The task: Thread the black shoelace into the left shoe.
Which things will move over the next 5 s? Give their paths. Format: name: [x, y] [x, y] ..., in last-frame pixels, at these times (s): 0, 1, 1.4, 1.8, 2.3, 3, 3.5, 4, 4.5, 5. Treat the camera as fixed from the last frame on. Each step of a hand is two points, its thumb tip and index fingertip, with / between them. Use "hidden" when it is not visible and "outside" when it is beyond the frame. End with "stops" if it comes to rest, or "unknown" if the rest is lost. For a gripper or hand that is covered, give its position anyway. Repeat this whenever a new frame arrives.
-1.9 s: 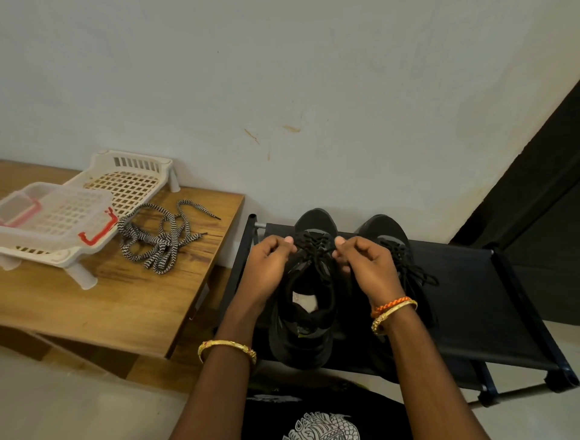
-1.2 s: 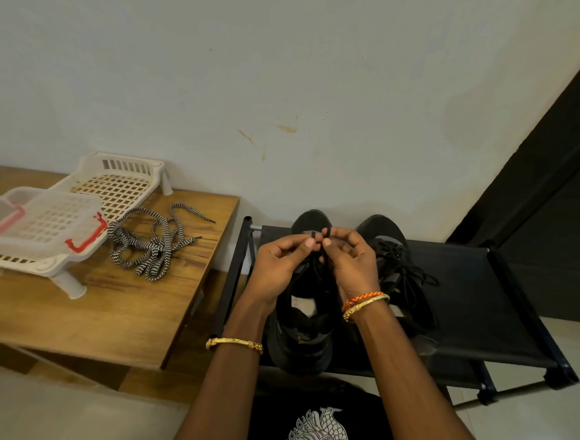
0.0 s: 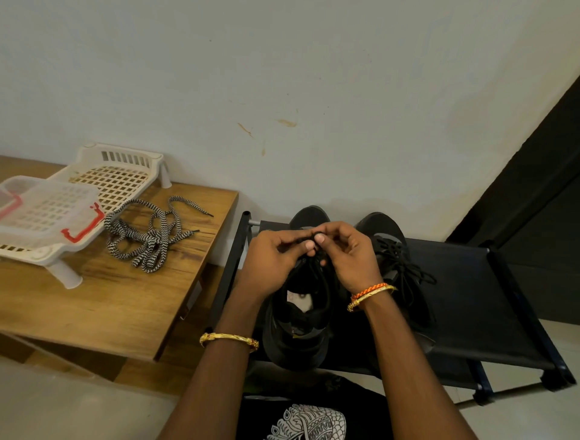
left hand: [310, 243]/[313, 226] [305, 245]/[306, 233] [304, 243]/[299, 253] [302, 250]/[310, 261] [304, 252]/[311, 259] [306, 252]/[319, 256] [305, 252]/[318, 250] [294, 251]/[305, 249] [286, 255]/[298, 255] [298, 254]/[279, 240]
right hand: [318, 236]/[314, 231] [314, 240]/[309, 234] [310, 253]/[305, 243] [312, 256]/[313, 249] [316, 255]/[310, 250] [315, 256]/[314, 250] [312, 255]/[315, 254] [328, 254]/[328, 256] [337, 262]/[335, 262] [387, 255]/[384, 257]

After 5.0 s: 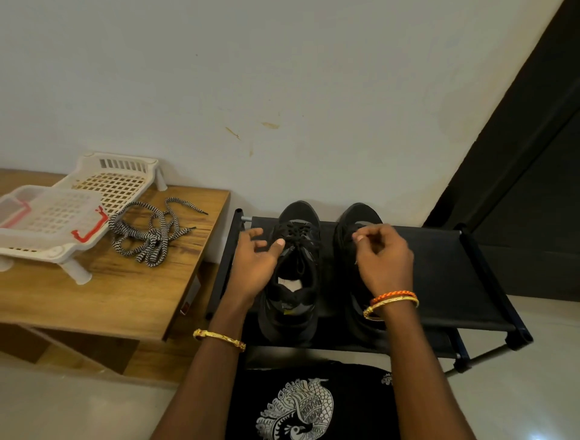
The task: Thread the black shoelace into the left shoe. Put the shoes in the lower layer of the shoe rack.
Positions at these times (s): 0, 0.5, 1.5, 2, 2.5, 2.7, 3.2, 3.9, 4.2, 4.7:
black sneaker: [293, 270] [301, 274] outside [341, 388] [330, 355] [326, 348] [320, 349] [314, 352] [314, 352] hidden
black sneaker: [353, 265] [371, 290] outside [420, 434] [370, 365] [362, 353] [361, 353] [344, 352] [344, 352] hidden
left hand: [285, 242]/[269, 231] [328, 319]/[307, 295] outside/[379, 397] [357, 430]/[350, 403] [322, 377]/[325, 365] [321, 357]/[321, 343] [312, 354]/[316, 331] [319, 364]/[311, 336] [293, 312]/[283, 335] [160, 283]/[150, 275]
right hand: [363, 238]/[361, 239] [354, 317]/[365, 293] outside/[460, 390] [407, 430]/[421, 408] [370, 384]/[377, 368] [366, 364]/[370, 347] [369, 362]/[373, 340] [356, 338]/[359, 340] [340, 308]/[342, 317] [238, 262]/[239, 276]

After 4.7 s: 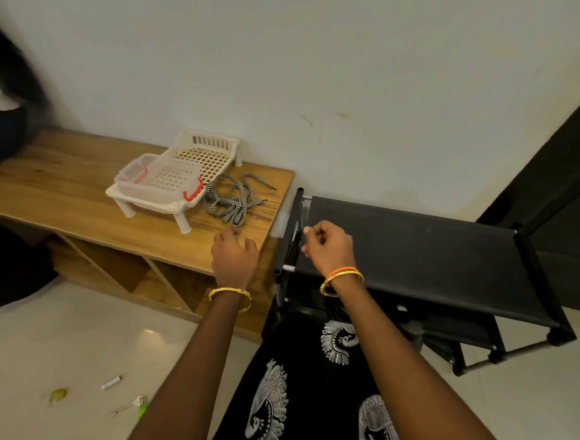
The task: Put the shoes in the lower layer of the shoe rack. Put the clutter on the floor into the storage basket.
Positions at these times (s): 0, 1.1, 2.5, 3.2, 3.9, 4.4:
key with green tag: [140, 406] [140, 406] [111, 414] [42, 242] [148, 175] [198, 143]
white battery: [111, 383] [111, 383] [111, 376] [74, 193] [201, 164] [210, 145]
left hand: [246, 238]/[238, 231] [176, 313]/[172, 318] [108, 417]/[111, 411] [21, 233]/[31, 229] [170, 139]/[168, 135] [190, 141]/[190, 135]
right hand: [309, 228]/[309, 240] [149, 247]/[150, 249] [112, 376]/[117, 376] [74, 197]/[72, 191] [199, 163]/[201, 163] [207, 142]/[212, 143]

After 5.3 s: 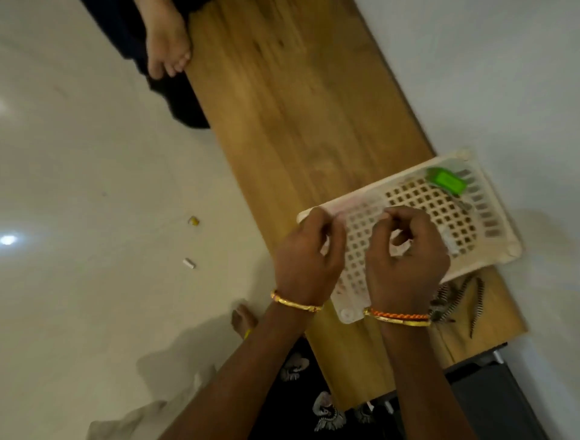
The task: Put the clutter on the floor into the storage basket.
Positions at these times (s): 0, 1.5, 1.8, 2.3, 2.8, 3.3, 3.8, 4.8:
white battery: [189, 263] [170, 263] [164, 252] [316, 245] [442, 209] [433, 213] [427, 213] [427, 213]
yellow and red toy keychain: [194, 220] [190, 239] [182, 243] [349, 272] [482, 245] [466, 236] [461, 242] [461, 242]
left hand: [326, 219]/[319, 238] [160, 263]/[170, 267] [160, 242]/[169, 249] [332, 249]/[324, 242] [465, 218]/[465, 208] [445, 209]/[461, 207] [449, 203]/[465, 204] outside
right hand: [377, 216]/[373, 215] [191, 238]/[181, 236] [182, 240]/[178, 234] [349, 271]/[349, 263] [494, 244]/[506, 244] [485, 240]/[490, 242] [490, 270]/[494, 268] outside

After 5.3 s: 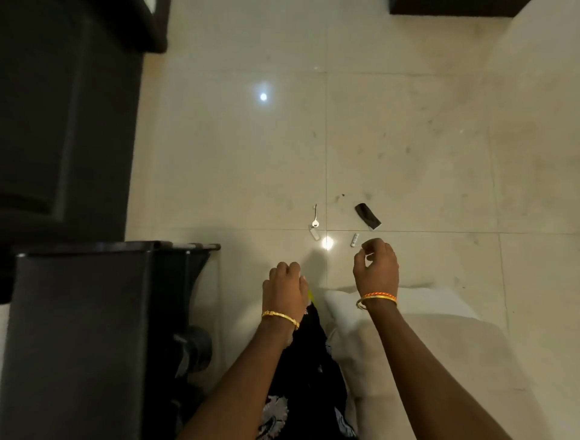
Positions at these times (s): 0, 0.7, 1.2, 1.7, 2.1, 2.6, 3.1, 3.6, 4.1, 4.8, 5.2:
key with white tag: [314, 224] [309, 208] [308, 220] [161, 328] outside outside outside outside outside stops
white battery: [354, 239] [354, 238] [347, 203] [215, 306] outside outside outside outside hidden hidden hidden
left hand: [301, 273]/[298, 268] [314, 219]/[310, 215] [301, 195]/[304, 204] [160, 332]/[149, 331] outside outside outside outside outside [208, 330]/[196, 305] [301, 226]/[299, 214]
right hand: [364, 251]/[364, 248] [353, 238]/[357, 239] [345, 207]/[348, 207] [202, 303]/[189, 315] outside outside outside outside outside [238, 259]/[239, 261] [364, 216]/[364, 213]

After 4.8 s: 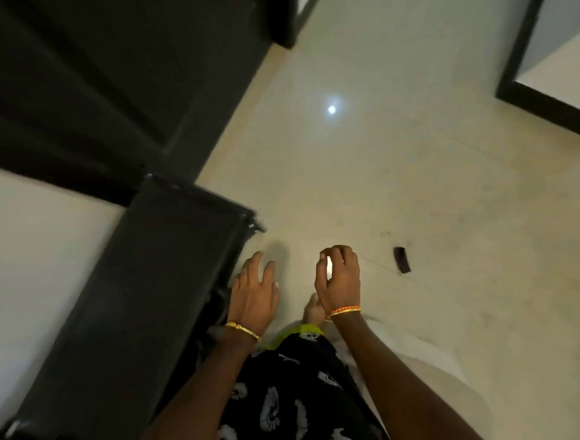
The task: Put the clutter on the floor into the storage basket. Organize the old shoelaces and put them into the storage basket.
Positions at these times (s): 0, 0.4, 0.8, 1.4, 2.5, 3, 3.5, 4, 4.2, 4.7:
dark brown cloth piece: [401, 259] [401, 259] [401, 257] [396, 241] [157, 355] outside outside outside outside outside
left hand: [272, 299]/[269, 275] [359, 247]/[360, 236] [346, 249]/[345, 244] [386, 236]/[378, 231] [155, 373]/[137, 361] outside outside outside outside outside
right hand: [325, 256]/[321, 257] [413, 262]/[413, 259] [401, 265]/[409, 261] [396, 241]/[398, 240] [150, 375]/[145, 359] outside outside outside outside outside

